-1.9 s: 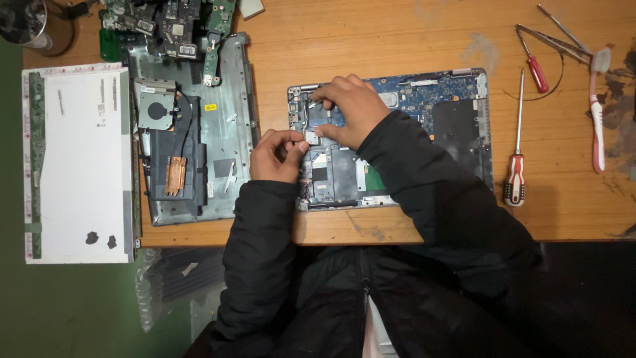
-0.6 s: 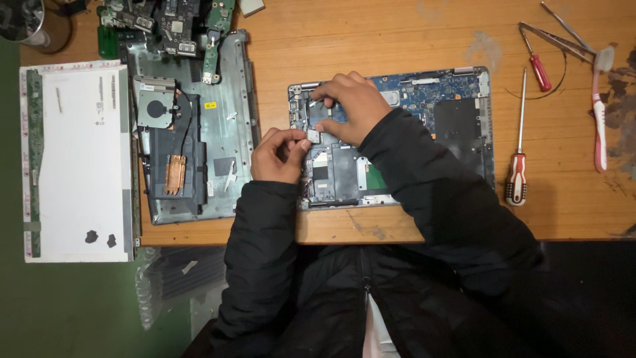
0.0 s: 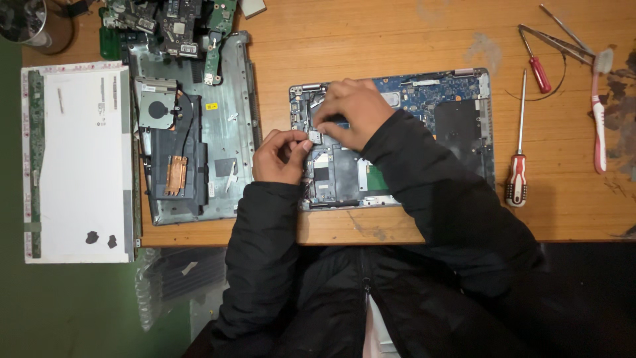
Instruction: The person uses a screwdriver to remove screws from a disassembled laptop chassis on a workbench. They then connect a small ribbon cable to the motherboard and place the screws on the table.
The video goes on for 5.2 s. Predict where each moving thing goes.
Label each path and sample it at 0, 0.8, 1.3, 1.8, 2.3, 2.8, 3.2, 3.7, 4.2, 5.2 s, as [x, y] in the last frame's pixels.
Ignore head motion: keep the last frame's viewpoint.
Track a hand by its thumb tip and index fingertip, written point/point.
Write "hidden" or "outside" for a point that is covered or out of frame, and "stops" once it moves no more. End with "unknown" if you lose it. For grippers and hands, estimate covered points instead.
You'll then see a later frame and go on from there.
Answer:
left hand: [308, 143]/[304, 137] [310, 143]/[304, 137] [311, 144]/[306, 140] [310, 146]/[309, 139] [326, 158]/[310, 139] [324, 163]/[302, 137] [324, 162]/[306, 128] [331, 157]/[308, 125] [346, 151]/[311, 123] [334, 152]/[309, 127]
right hand: [323, 132]/[318, 124] [322, 133]/[316, 129] [327, 133]/[317, 130] [332, 126]/[319, 124] [338, 131]/[318, 134] [343, 141]/[317, 139] [344, 141]/[318, 140] [343, 141]/[318, 138] [346, 149]/[320, 137] [351, 142]/[319, 138]

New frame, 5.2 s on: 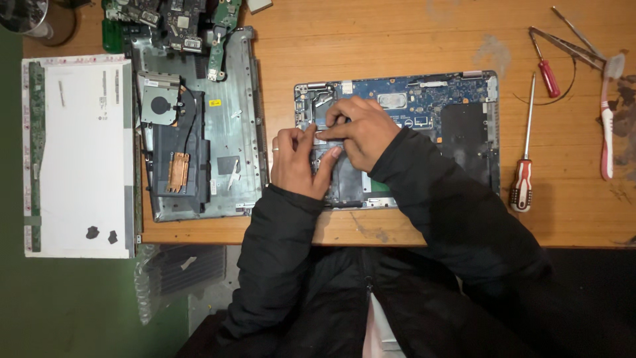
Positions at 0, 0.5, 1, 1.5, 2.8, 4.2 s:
left hand: [337, 151]/[312, 126] [337, 151]/[310, 125] [336, 150]/[312, 124] [336, 152]/[310, 125] [335, 151]/[311, 126] [225, 123]/[225, 121]
right hand: [353, 141]/[322, 137] [352, 142]/[321, 137] [344, 134]/[322, 128] [310, 109]/[329, 102] [316, 104]/[332, 98] [504, 176]/[518, 185]

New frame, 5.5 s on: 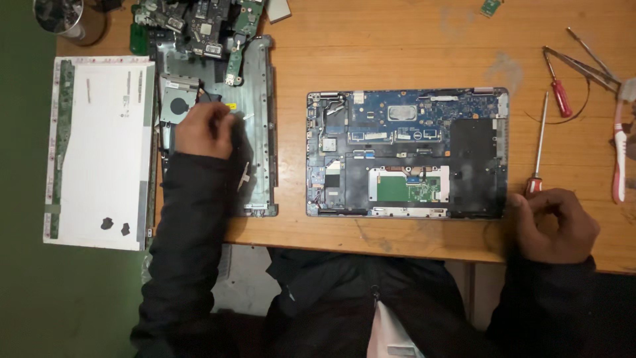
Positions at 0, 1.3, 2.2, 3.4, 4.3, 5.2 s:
left hand: [229, 117]/[225, 111] [377, 237]/[387, 218] [391, 218]/[392, 214] [396, 218]/[395, 217] [391, 218]/[397, 212] [379, 214]/[385, 206]
right hand: [518, 198]/[533, 209] [392, 233]/[386, 238] [403, 227]/[401, 219] [405, 223]/[405, 220] [415, 221]/[416, 213] [417, 222]/[422, 212]

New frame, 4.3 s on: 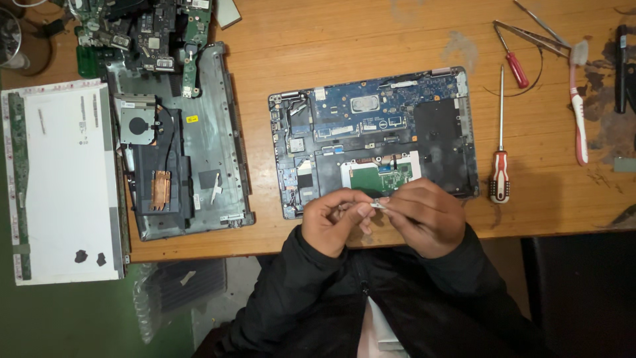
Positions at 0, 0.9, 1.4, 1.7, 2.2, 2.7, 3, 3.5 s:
tiny metal bracket: [378, 204] [378, 203] [382, 213] [381, 211] [381, 216] [378, 216] [377, 222] [374, 220]
left hand: [365, 208]/[371, 202] [353, 207]/[357, 197] [373, 215]/[377, 207] [375, 219]/[377, 210] [373, 217]/[375, 213] [371, 216]/[372, 213] [368, 225]/[368, 219] [366, 223]/[369, 219]
right hand: [387, 209]/[386, 201] [389, 209]/[392, 199] [389, 218]/[385, 207] [388, 220]/[387, 209] [389, 222]/[386, 210] [382, 223]/[379, 210] [384, 228]/[381, 217] [388, 223]/[385, 208]

